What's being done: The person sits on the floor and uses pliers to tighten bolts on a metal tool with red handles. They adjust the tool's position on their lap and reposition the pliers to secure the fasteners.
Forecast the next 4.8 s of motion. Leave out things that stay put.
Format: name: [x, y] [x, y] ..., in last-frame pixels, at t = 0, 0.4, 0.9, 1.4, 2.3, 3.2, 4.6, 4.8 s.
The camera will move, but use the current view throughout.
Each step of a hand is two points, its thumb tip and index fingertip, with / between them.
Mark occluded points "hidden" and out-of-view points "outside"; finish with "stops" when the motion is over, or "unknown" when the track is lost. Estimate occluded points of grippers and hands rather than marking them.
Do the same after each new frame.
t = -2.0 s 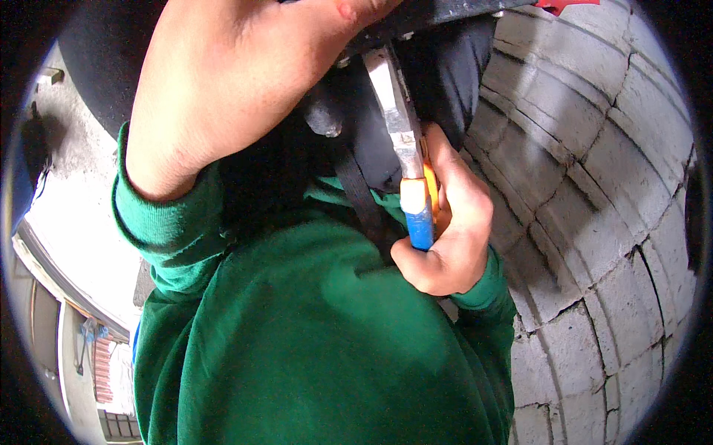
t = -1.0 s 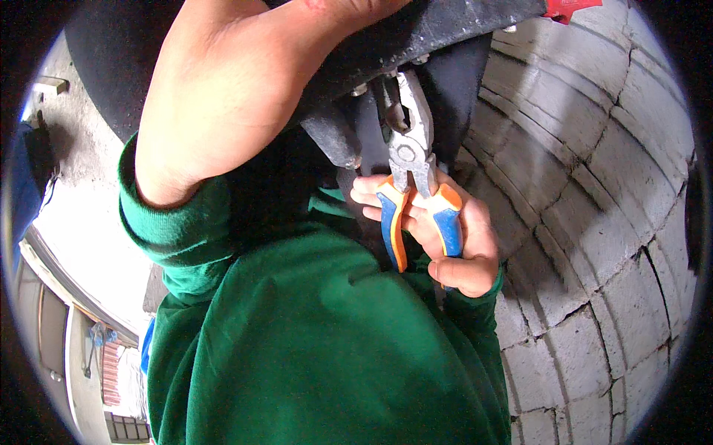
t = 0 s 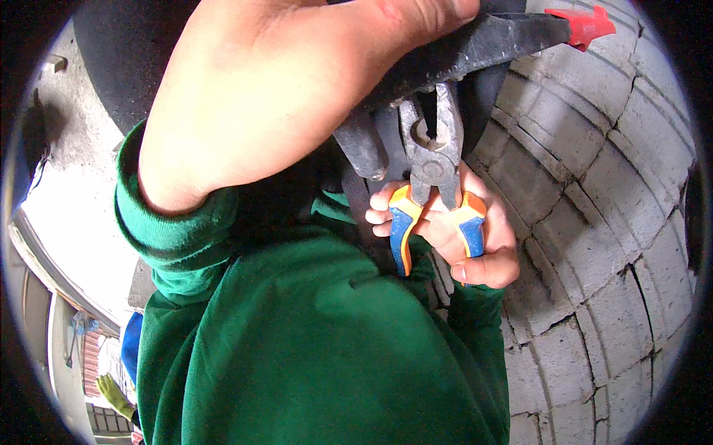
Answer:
black hand riveter with red grips: [435, 60] [451, 63] [459, 53] [452, 48] [433, 65] hidden [434, 64] [429, 84]
pliers with blue and orange handles: [433, 174] [437, 174] [429, 168] [424, 164] [416, 196] [429, 182] [441, 182] [447, 174]
left hand: [530, 51]/outside [508, 51]/[409, 6] [497, 58]/[403, 13] [493, 56]/[400, 13] [596, 28]/outside unknown
right hand: [472, 277]/[407, 151] [470, 270]/[395, 155] [451, 259]/[389, 183] [441, 246]/[386, 177] [441, 280]/[375, 171] [465, 277]/[392, 157] [442, 293]/[409, 223] [442, 293]/[423, 219]

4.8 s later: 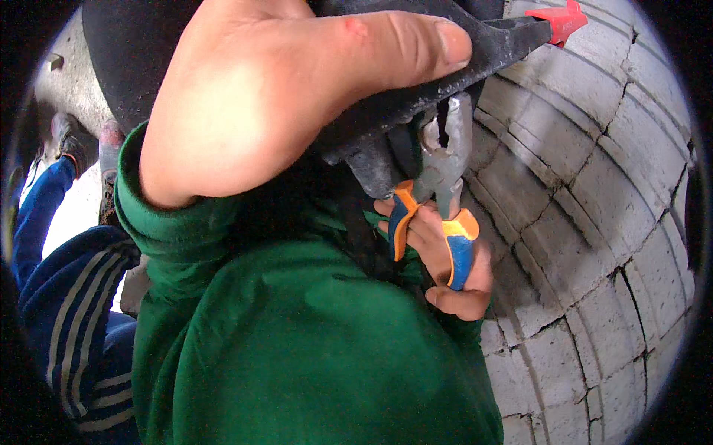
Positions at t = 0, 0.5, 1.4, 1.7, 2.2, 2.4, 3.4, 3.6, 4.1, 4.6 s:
black hand riveter with red grips: [429, 89] [423, 90] [422, 104] [424, 77] [398, 56] [402, 59] [360, 78] [373, 81] [433, 51] [447, 57]
pliers with blue and orange handles: [439, 179] [437, 187] [448, 183] [444, 173] [438, 162] [438, 161] [431, 152] [428, 145] [435, 162] [431, 167]
left hand: [522, 14]/outside [492, 26]/outside [472, 32]/outside [504, 30]/outside [522, 26]/outside [515, 31]/outside [493, 3]/outside outside [404, 25]/outside outside/[402, 10]
right hand: [434, 296]/[415, 222] [433, 292]/[414, 212] [453, 274]/[430, 194] [456, 262]/[421, 188] [451, 257]/[421, 174] [451, 253]/[421, 173] [425, 253]/[418, 167] [425, 241]/[429, 159] [457, 266]/[413, 180] [444, 265]/[427, 185]

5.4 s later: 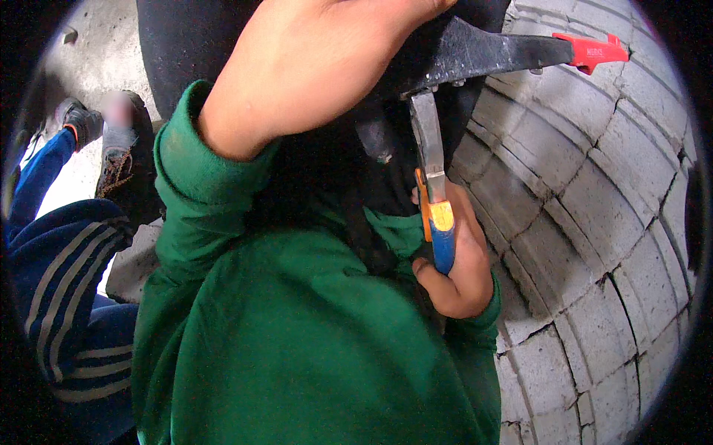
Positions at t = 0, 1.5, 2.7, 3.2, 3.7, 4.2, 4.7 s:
black hand riveter with red grips: [440, 53] [436, 45] [430, 28] [438, 33] [441, 27] [449, 23] [443, 23]
pliers with blue and orange handles: [433, 174] [445, 161] [444, 174] [464, 161] [474, 160] [478, 158] [477, 153]
left hand: outside/[453, 29] outside/[441, 13] outside outside outside outside/[450, 0] outside/[438, 6]
right hand: [431, 259]/[438, 170] [443, 244]/[422, 169] [452, 271]/[432, 193] [458, 265]/[449, 177] [465, 251]/[469, 153] [465, 241]/[475, 142] [466, 234]/[452, 169]

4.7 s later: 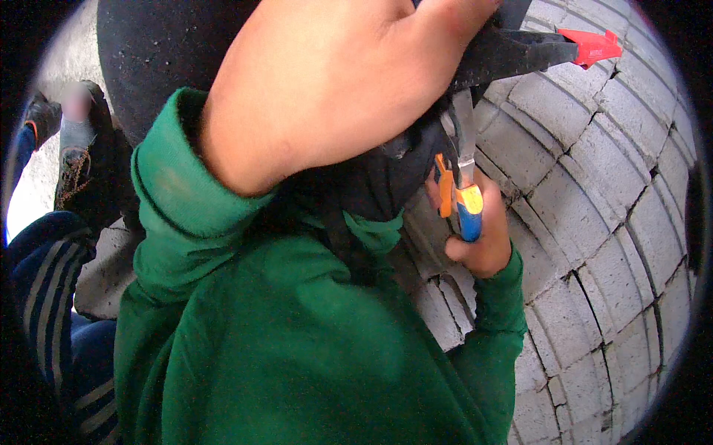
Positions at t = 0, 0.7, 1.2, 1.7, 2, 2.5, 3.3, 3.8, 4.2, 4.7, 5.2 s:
black hand riveter with red grips: [481, 56] [469, 40] [477, 28] [486, 2] [499, 49] [505, 58] outside hidden hidden hidden outside
pliers with blue and orange handles: [462, 164] [454, 145] [442, 146] [445, 158] [446, 157] [448, 162] [450, 156] [449, 158] stops
left hand: outside/[478, 34] outside/[478, 14] outside outside outside/[493, 28] outside/[507, 29] unknown
right hand: [448, 240]/[436, 177] [455, 228]/[427, 164] [434, 225]/[417, 175] [411, 221]/[412, 170] [409, 218]/[413, 164] [411, 219]/[417, 164] [408, 213]/[419, 165] [409, 210]/[418, 169] [407, 209]/[418, 176] [407, 209]/[419, 175] [406, 213]/[419, 167]

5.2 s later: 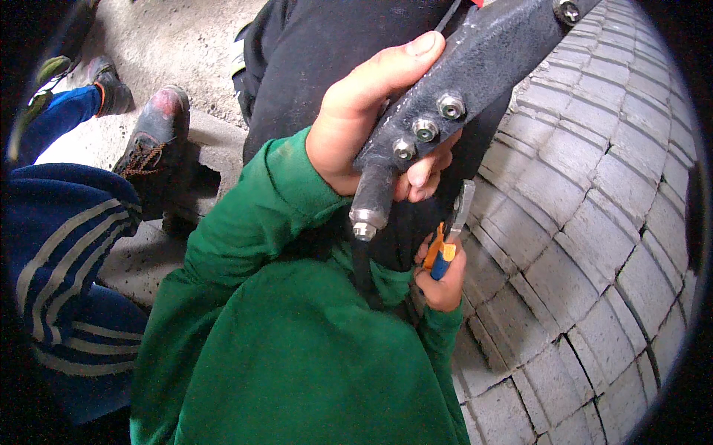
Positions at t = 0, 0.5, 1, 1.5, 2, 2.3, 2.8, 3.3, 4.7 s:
black hand riveter with red grips: [457, 78] [507, 59] [444, 66] [434, 74] [429, 65] [459, 95] [429, 92] [445, 113] [459, 132]
pliers with blue and orange handles: [453, 230] [485, 260] [446, 224] [439, 227] [442, 246] [457, 242] [443, 235] [462, 242] [453, 220]
left hand: [413, 28]/[452, 115] outside/[489, 64] [373, 53]/[404, 59] [358, 77]/[388, 73] [342, 45]/[427, 95] [435, 54]/[456, 114] [406, 63]/[426, 107] [418, 82]/[442, 132] [426, 105]/[450, 135]
right hand: [416, 269]/[429, 233] [440, 325]/[457, 236] [394, 286]/[436, 212] [399, 279]/[438, 204] [430, 252]/[457, 217] [455, 243]/[484, 212] [443, 256]/[476, 213] [451, 262]/[481, 207] [437, 231]/[478, 183]

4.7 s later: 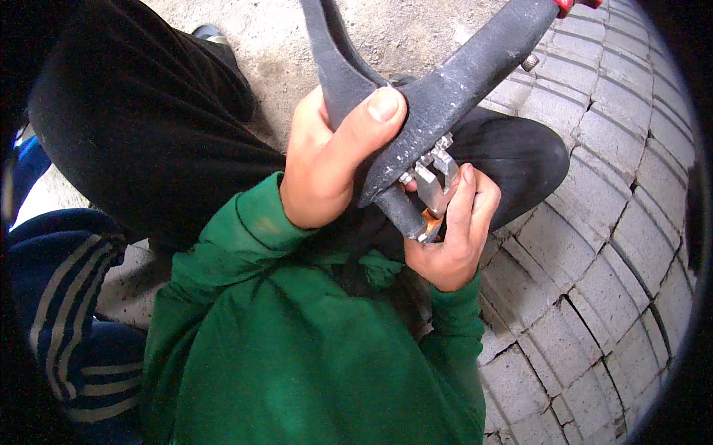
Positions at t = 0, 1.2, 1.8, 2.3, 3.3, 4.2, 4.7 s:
black hand riveter with red grips: [429, 109] [436, 124] [429, 116] [425, 126] [416, 116] [372, 91] [344, 114]
pliers with blue and orange handles: [436, 198] [446, 202] [445, 198] [433, 211] [436, 211] [437, 265] [392, 232]
left hand: [388, 86]/[420, 112] [414, 100]/[425, 145] [409, 105]/[422, 129] [403, 116]/[414, 116] [388, 96]/[409, 122] [329, 140]/[400, 113] [345, 186]/[386, 104]
right hand: [420, 210]/[457, 159] [440, 209]/[458, 162] [441, 217]/[459, 154] [426, 218]/[443, 166] [434, 242]/[454, 166] [409, 320]/[409, 248] [380, 294]/[404, 202]

